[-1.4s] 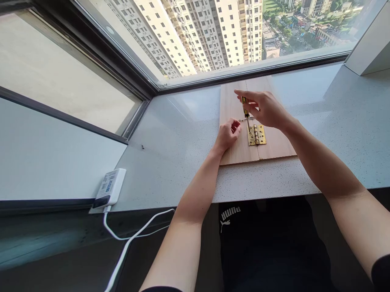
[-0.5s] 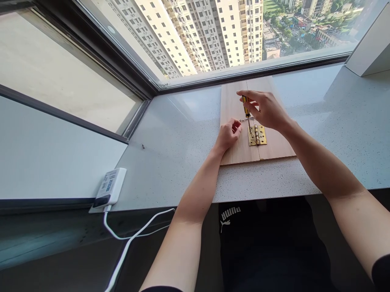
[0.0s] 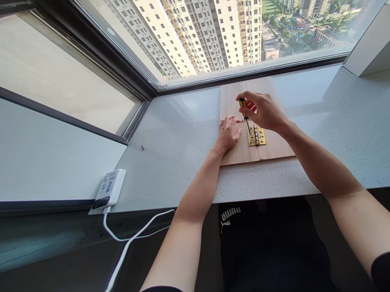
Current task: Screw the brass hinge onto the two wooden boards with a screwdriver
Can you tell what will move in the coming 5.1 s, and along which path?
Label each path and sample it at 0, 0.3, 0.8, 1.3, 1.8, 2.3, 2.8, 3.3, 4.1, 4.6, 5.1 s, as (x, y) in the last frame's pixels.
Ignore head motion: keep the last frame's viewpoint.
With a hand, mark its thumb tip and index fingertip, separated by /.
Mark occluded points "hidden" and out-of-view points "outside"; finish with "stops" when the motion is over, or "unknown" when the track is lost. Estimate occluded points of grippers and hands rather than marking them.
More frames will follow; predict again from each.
yellow and black screwdriver: (244, 112) (248, 110) (257, 97) (256, 97) (256, 98) (257, 97) (252, 107) (251, 113) (252, 115) (250, 117) (251, 118)
small metal screw: hidden hidden hidden (238, 128) (243, 125) (252, 133) stops
left hand: (239, 129)/(240, 123) (237, 128)/(241, 126) (237, 128)/(240, 126) (234, 128)/(238, 125) (240, 127)/(244, 127) (250, 136)/(252, 136) (250, 137)/(252, 139) (251, 137)/(251, 139) (248, 137)/(251, 138) stops
right hand: (238, 108)/(234, 102) (239, 106)/(238, 99) (242, 88)/(248, 79) (239, 92)/(244, 79) (239, 95)/(245, 82) (240, 92)/(246, 81) (242, 106)/(242, 98) (242, 111)/(241, 108) (244, 110)/(240, 110) (242, 112)/(235, 110) (243, 114)/(238, 111)

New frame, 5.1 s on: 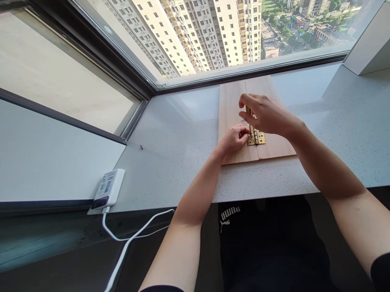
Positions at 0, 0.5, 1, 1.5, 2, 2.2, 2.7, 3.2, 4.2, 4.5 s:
right hand: (242, 113)/(237, 110) (241, 115)/(231, 112) (238, 113)/(231, 113) (236, 112)/(233, 113) (235, 114)/(232, 117) (236, 116)/(223, 118) (237, 116)/(236, 117) (236, 118)/(236, 118) (233, 118)/(235, 117) (237, 117)/(234, 120)

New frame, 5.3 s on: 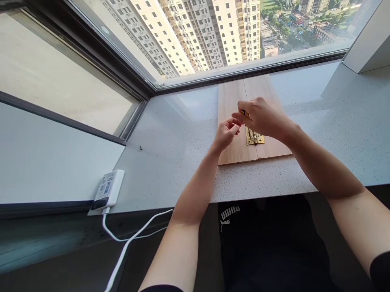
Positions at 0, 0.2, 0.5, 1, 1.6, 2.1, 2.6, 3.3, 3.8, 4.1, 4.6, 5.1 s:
yellow and black screwdriver: (246, 119) (246, 122) (246, 120) (248, 119) (247, 119) (248, 119) (247, 121) (244, 117) (249, 105) (248, 105) (249, 111) (247, 119)
small metal screw: hidden hidden (236, 134) (235, 134) (235, 134) (237, 132) (238, 133) (245, 138) (248, 142) stops
left hand: (239, 127)/(240, 127) (237, 125)/(238, 125) (234, 127)/(235, 125) (232, 138)/(236, 135) (233, 135)/(235, 136) (234, 133)/(236, 134) (236, 134)/(238, 134) (244, 138)/(245, 139) (246, 142)/(248, 143) (248, 141)/(250, 142) (251, 142)/(248, 136) (250, 142)/(246, 136)
right hand: (236, 116)/(241, 121) (236, 117)/(234, 122) (238, 116)/(238, 117) (237, 115)/(239, 114) (237, 119)/(239, 116) (240, 121)/(241, 119) (238, 122)/(243, 121) (238, 118)/(241, 115) (237, 107)/(242, 102) (238, 108)/(241, 103) (241, 114)/(242, 112) (242, 121)/(242, 119)

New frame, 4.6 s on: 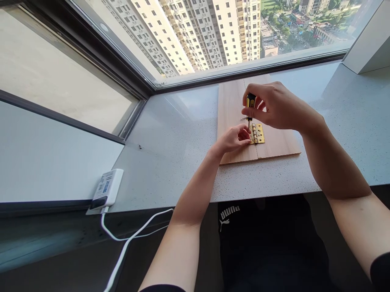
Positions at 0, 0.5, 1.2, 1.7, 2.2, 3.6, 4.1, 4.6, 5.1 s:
yellow and black screwdriver: (250, 110) (248, 118) (248, 118) (247, 120) (247, 120) (247, 122) (250, 122) (253, 123) (250, 128)
left hand: (251, 142)/(249, 136) (250, 142)/(247, 136) (250, 142)/(249, 137) (249, 142)/(248, 138) (242, 133)/(245, 129) stops
right hand: (242, 114)/(243, 111) (243, 120)/(243, 119) (241, 117)/(237, 115) (243, 118)/(233, 117) (242, 115)/(237, 118) (238, 123)/(236, 121) (242, 122)/(240, 119) (248, 123)/(242, 119) (243, 123)/(239, 123)

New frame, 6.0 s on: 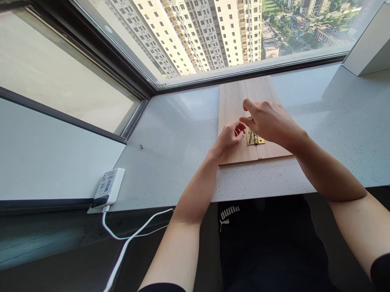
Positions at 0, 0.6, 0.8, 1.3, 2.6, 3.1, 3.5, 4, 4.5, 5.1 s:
yellow and black screwdriver: (252, 128) (251, 128) (253, 123) (252, 127) (251, 122) (292, 102) (286, 107) (287, 106) (276, 113) (277, 114)
small metal screw: hidden hidden hidden hidden hidden hidden (243, 119) (242, 121) (252, 122) (256, 125)
left hand: (242, 134)/(245, 132) (243, 134)/(245, 132) (242, 133)/(245, 132) (242, 134)/(245, 132) (242, 133)/(245, 132) (238, 128)/(240, 127) (242, 121)/(241, 118) (239, 121)/(240, 122) (252, 124)/(253, 124) (254, 125)/(256, 126)
right hand: (245, 122)/(243, 115) (245, 124)/(241, 119) (246, 123)/(242, 118) (246, 122)/(245, 120) (245, 121)/(241, 117) (296, 93)/(298, 98) (290, 98)/(291, 103) (291, 97)/(293, 102) (281, 102)/(283, 108) (284, 106)/(284, 112)

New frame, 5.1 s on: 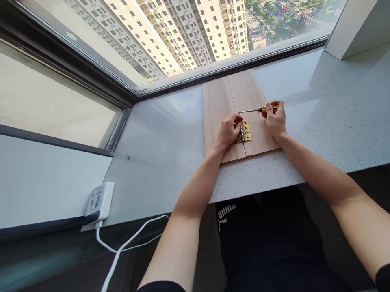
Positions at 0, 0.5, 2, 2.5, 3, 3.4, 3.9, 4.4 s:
yellow and black screwdriver: (263, 109) (262, 109) (261, 105) (261, 105) (261, 106) (260, 105) (266, 96) (247, 92)
left hand: (241, 122)/(243, 122) (241, 122)/(244, 123) (241, 120)/(245, 121) (242, 122)/(245, 125) (242, 119)/(245, 126) (243, 120)/(248, 125) (244, 121)/(245, 116) (244, 122)/(244, 113)
right hand: (268, 99)/(270, 105) (266, 99)/(268, 104) (266, 97)/(266, 101) (266, 95)/(266, 101) (265, 95)/(266, 101) (265, 95)/(266, 101) (269, 88)/(273, 83) (240, 92)/(240, 75)

